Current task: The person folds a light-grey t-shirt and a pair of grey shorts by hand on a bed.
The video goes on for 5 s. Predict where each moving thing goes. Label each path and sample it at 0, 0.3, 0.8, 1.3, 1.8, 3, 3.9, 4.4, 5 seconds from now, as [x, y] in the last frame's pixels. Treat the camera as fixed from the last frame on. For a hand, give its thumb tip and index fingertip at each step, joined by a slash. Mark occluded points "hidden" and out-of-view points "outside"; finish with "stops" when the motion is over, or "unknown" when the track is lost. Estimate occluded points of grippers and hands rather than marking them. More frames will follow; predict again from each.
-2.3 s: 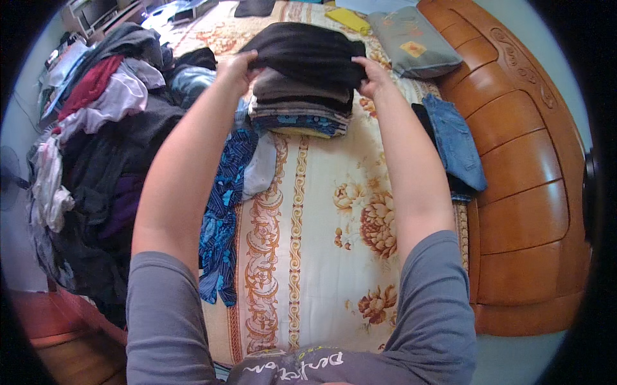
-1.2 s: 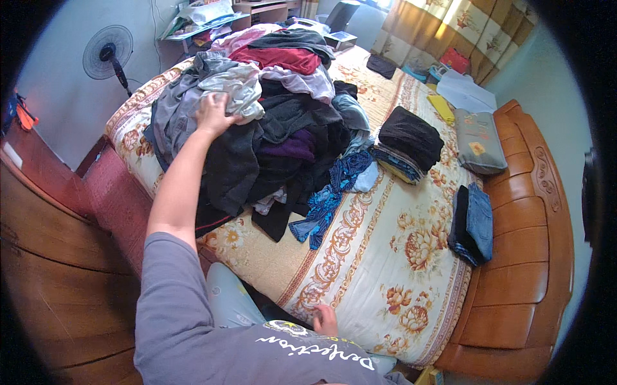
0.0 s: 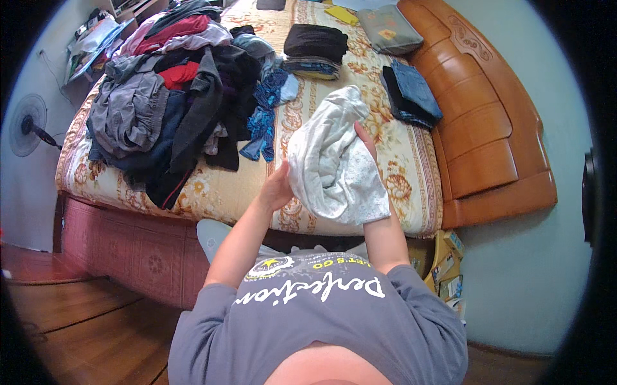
light-grey shirt with pink trim: [335, 162] [322, 167] [352, 133] [320, 185] [320, 188] [388, 137] [367, 99] [350, 117] [342, 175]
left hand: [291, 162]/[308, 158] [292, 142]/[300, 132] [299, 148]/[303, 132] [295, 205]/[291, 202] [301, 167]/[305, 166] [303, 48]/[279, 44] outside outside [348, 196]/[328, 151]
right hand: [355, 119]/[333, 117] [381, 131]/[375, 128] [420, 118]/[415, 110] [323, 207]/[324, 202] [306, 184]/[307, 180] [466, 45]/[453, 37] [496, 65]/[498, 54] [354, 143]/[360, 127] [367, 147]/[353, 141]

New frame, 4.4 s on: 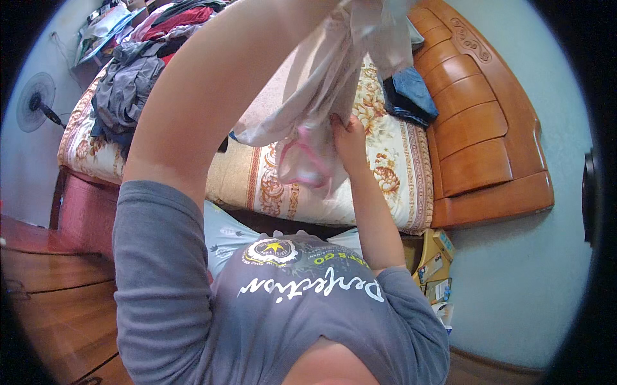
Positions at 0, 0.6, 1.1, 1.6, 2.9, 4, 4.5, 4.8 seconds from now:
light-grey shirt with pink trim: [318, 96] [312, 154] [316, 162] [307, 173] [328, 196] [350, 15] [307, 140] [315, 144]
left hand: outside [319, 175]/[300, 130] [290, 138]/[298, 138] [302, 146]/[306, 148] [156, 216]/[158, 202] outside [229, 185]/[234, 182] [214, 180]/[218, 177]
right hand: [325, 122]/[333, 108] [340, 128]/[326, 122] [399, 150]/[380, 142] [320, 147]/[318, 141] [458, 253]/[462, 245] [496, 32]/[492, 34] [379, 200]/[377, 196] [388, 214]/[386, 207]

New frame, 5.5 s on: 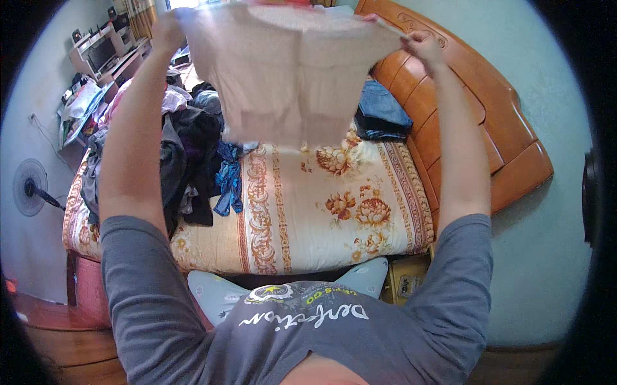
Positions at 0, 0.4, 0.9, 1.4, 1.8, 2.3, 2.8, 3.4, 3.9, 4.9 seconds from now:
light-grey shirt with pink trim: [294, 72] [293, 114] [298, 200] [299, 201] [298, 202] [296, 205] [291, 201] [277, 194] [273, 202] [271, 206]
left hand: [186, 16]/[189, 11] [198, 131]/[201, 123] [240, 258]/[244, 252] [243, 268]/[248, 262] [271, 269]/[275, 257] [239, 250]/[230, 244] [241, 238]/[223, 226] [209, 218]/[209, 221] [201, 238]/[201, 237] [251, 265]/[253, 256]
right hand: [402, 39]/[399, 40] [399, 126]/[394, 121] [360, 251]/[357, 248] [361, 257]/[360, 254] [334, 264]/[331, 254] [275, 266]/[280, 266] [281, 245]/[287, 244] [237, 228]/[234, 220] [244, 271]/[236, 260] [241, 191]/[237, 192]

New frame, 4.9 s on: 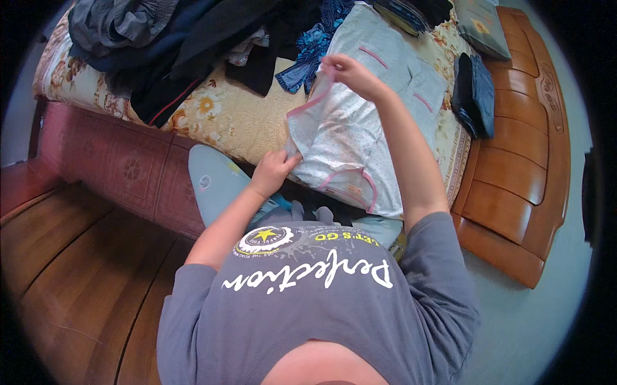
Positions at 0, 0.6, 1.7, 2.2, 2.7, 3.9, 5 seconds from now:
light-grey shirt with pink trim: [362, 120] [375, 116] [379, 119] [370, 117] [380, 125] [408, 151] [379, 119]
left hand: [290, 168]/[300, 159] [300, 172]/[323, 169] [330, 129]/[336, 106] [318, 122]/[325, 99] [382, 210]/[399, 201] [433, 168]/[437, 167] [382, 154]/[393, 137]
right hand: [333, 77]/[327, 74] [333, 120]/[357, 103] [328, 166]/[337, 149] [374, 172]/[377, 166] [420, 182]/[413, 177] [425, 210]/[440, 206] [389, 200]/[394, 203]

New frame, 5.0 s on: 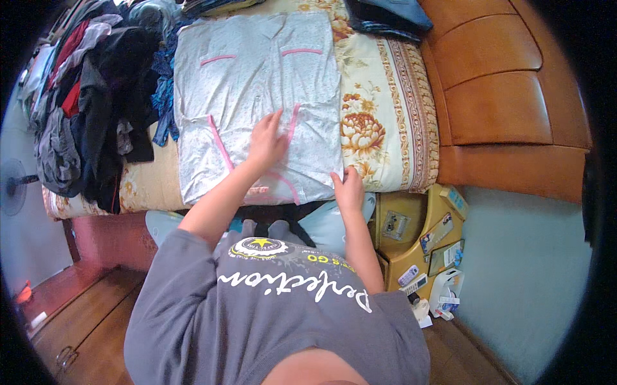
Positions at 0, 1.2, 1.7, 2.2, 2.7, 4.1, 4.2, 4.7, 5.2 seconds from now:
light-grey shirt with pink trim: [260, 104] [256, 121] [260, 111] [263, 111] [258, 111] [249, 110] [248, 109] [259, 111] [260, 112]
left hand: [284, 135]/[279, 111] [181, 163]/[175, 157] [206, 84]/[194, 72] [205, 85]/[191, 72] [204, 86]/[189, 72] [168, 48]/[168, 46] [173, 44]/[173, 40] [252, 70]/[250, 54] unknown
right hand: [333, 175]/[345, 174] [364, 158]/[367, 161] [274, 55]/[278, 49] [295, 36]/[298, 29] [273, 42]/[280, 38] [267, 33]/[270, 35] [276, 21]/[278, 22] [301, 43]/[295, 39] [295, 35]/[291, 31]

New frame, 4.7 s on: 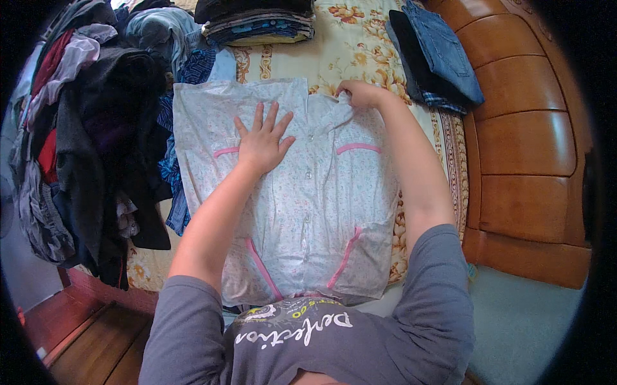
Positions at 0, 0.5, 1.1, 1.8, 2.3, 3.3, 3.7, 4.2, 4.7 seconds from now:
right hand: [347, 104]/[339, 95] [345, 96]/[340, 88] [328, 98]/[331, 90] [370, 113]/[373, 101] [386, 91]/[395, 89] [385, 101]/[386, 108] [387, 106]/[389, 112] [358, 102]/[361, 84] [341, 113]/[352, 92]

